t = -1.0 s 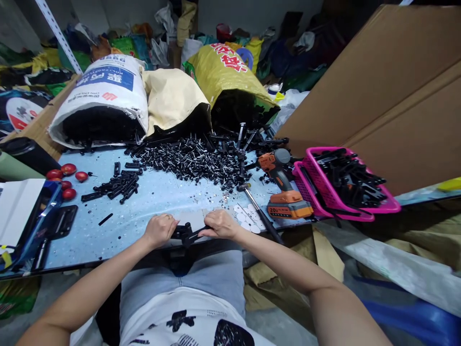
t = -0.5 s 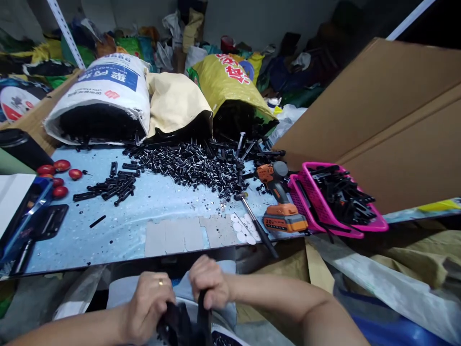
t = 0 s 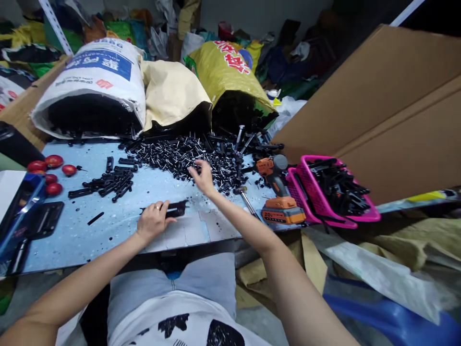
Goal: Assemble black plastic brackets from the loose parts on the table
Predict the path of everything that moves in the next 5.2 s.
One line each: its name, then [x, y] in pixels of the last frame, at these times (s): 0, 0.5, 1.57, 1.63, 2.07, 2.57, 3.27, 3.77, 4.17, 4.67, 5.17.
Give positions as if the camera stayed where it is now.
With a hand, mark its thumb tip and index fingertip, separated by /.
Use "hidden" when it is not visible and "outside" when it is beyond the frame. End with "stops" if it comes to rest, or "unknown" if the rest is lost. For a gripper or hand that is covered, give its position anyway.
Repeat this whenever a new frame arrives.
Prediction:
black folding bracket: [171, 209] [162, 193] stops
black plastic channel bar: hidden hidden [183, 211] [182, 216] [187, 221] [190, 215] [182, 219] [184, 216] [181, 221] [174, 224] [172, 226]
short black plastic link: hidden hidden [162, 212] [164, 214] [170, 215] [176, 214] [172, 214] [173, 232] [174, 242] hidden hidden
left hand: [179, 219]/[171, 201] [140, 169]/[130, 163] [159, 215]/[162, 205] [163, 217]/[166, 206] [172, 216]/[173, 203] [174, 219]/[180, 205] [170, 217]/[175, 202] [173, 224]/[179, 210] [166, 225]/[179, 219] [183, 227]/[187, 220] [191, 236]/[186, 220]
right hand: [193, 169]/[196, 163] [209, 144]/[213, 141] [178, 212]/[176, 199] [180, 210]/[177, 198] [181, 212]/[177, 196] [185, 223]/[177, 206] [176, 219]/[175, 196] [213, 162]/[216, 158] [234, 155]/[234, 154] [209, 227]/[209, 222] [205, 232]/[210, 228]

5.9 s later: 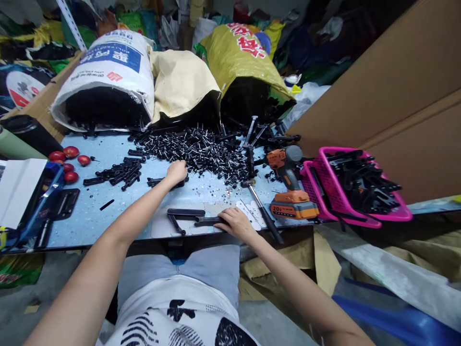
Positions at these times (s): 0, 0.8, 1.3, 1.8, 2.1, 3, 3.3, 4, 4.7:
black plastic channel bar: [186, 212] [186, 212] [187, 212] [187, 213] [187, 213] [179, 216] [178, 216] [182, 231] [195, 258]
long black plastic bracket arm: [213, 222] [215, 222] [215, 222] [215, 222] [215, 222] [215, 222] [215, 222] [198, 236] [202, 258]
left hand: [187, 170]/[186, 168] [166, 204]/[165, 206] [172, 211]/[169, 211] [172, 210]/[168, 210] [172, 211]/[168, 212] [179, 223]/[175, 227] [179, 224]/[176, 227] [184, 225]/[174, 227] [185, 271]/[195, 235]
right hand: [217, 223]/[219, 217] [215, 166]/[213, 163] [218, 166]/[215, 164] [206, 206]/[205, 205] [206, 211]/[204, 214] [174, 219]/[167, 209] [179, 221]/[172, 209] [203, 237]/[215, 232] [191, 217]/[182, 206]

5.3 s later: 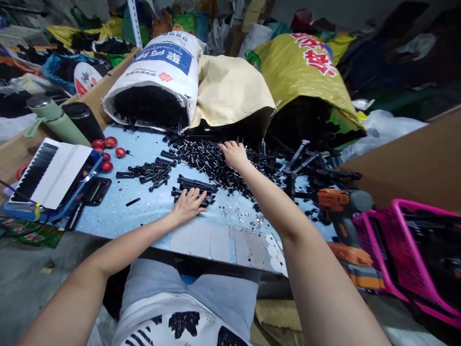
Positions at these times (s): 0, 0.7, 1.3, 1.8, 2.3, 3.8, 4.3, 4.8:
black plastic channel bar: hidden [261, 153] [266, 184] [222, 250] [217, 226] [209, 230] [202, 227] [205, 239]
short black plastic link: hidden [165, 150] [197, 232] [196, 225] [194, 228] [201, 232] [194, 228] [190, 250]
left hand: [204, 207]/[204, 191] [164, 155]/[168, 151] [194, 232]/[196, 231] [193, 232]/[197, 223] [194, 231]/[198, 220] [201, 235]/[207, 220] [195, 227]/[197, 213] [194, 238]/[197, 222]
right hand: [226, 153]/[219, 146] [271, 155]/[283, 152] [268, 190]/[282, 184] [234, 246]/[227, 230] [215, 231]/[216, 217] [205, 240]/[206, 212] [201, 231]/[203, 209] [288, 184]/[291, 177]

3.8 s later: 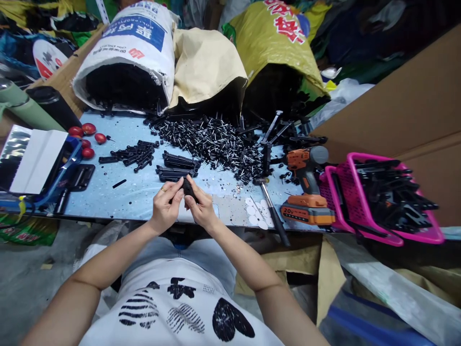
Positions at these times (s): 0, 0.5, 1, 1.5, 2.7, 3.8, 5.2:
black plastic channel bar: [189, 189] [185, 192] [191, 206] [189, 204] [191, 207] [188, 204] [185, 203]
short black plastic link: [180, 189] [178, 193] [178, 216] hidden hidden [178, 213] hidden
long black plastic bracket arm: hidden hidden [267, 148] [219, 194] [210, 213] [224, 213] [224, 213]
left hand: [181, 193]/[185, 179] [179, 192]/[181, 182] [180, 205]/[182, 192] [188, 207]/[191, 200] [207, 193]/[207, 184] [170, 191]/[172, 194] [183, 215]/[178, 221]
right hand: [186, 198]/[186, 176] [184, 194]/[185, 176] [264, 152]/[267, 146] [226, 196]/[229, 192] [213, 215]/[214, 210] [222, 155]/[223, 154] [176, 209]/[169, 199]

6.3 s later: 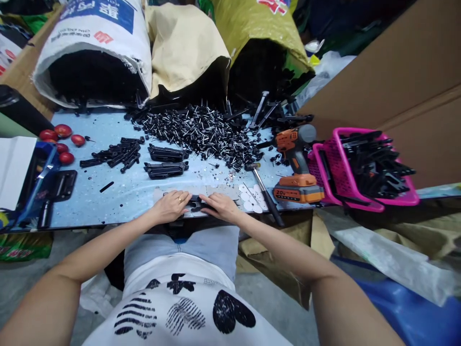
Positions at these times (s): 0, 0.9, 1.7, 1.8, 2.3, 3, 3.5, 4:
black plastic channel bar: [189, 201] [180, 209] [191, 239] [189, 229] [169, 154] [168, 146] stops
long black plastic bracket arm: [205, 205] [195, 213] [199, 246] [197, 231] hidden hidden hidden hidden
black plastic channel bar: hidden hidden hidden hidden hidden [206, 123] [193, 175] [189, 187]
short black plastic link: hidden hidden hidden hidden hidden [128, 148] [154, 177] [178, 191]
left hand: [187, 209]/[192, 197] [176, 199]/[168, 205] [186, 237]/[191, 219] [186, 230]/[189, 211] [183, 180]/[182, 162] [138, 148]/[134, 149] [161, 177]/[157, 173] [177, 194]/[178, 185]
right hand: [204, 211]/[200, 197] [193, 219]/[207, 208] [179, 202]/[171, 193] [180, 191]/[175, 182] [196, 110]/[202, 104] [200, 131]/[200, 120] [189, 184]/[192, 172] [186, 191]/[184, 175]

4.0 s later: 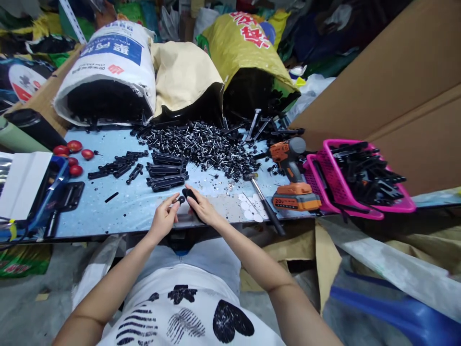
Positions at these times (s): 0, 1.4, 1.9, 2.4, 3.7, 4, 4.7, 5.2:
black plastic channel bar: [190, 197] [185, 205] [185, 205] [185, 205] [188, 205] [186, 210] [177, 209] [177, 210]
short black plastic link: [179, 200] [180, 218] [180, 218] [180, 218] hidden hidden hidden hidden
long black plastic bracket arm: hidden hidden [240, 135] [235, 143] [217, 201] [211, 207] [202, 216] [200, 215]
left hand: [178, 203]/[179, 194] [172, 209]/[163, 200] [173, 212]/[167, 204] unknown
right hand: [187, 200]/[185, 185] [212, 152]/[212, 143] [242, 141]/[238, 138] [237, 148]/[238, 140] [230, 188]/[224, 178] [208, 207]/[198, 204] [208, 219]/[212, 215] [207, 218]/[211, 214]

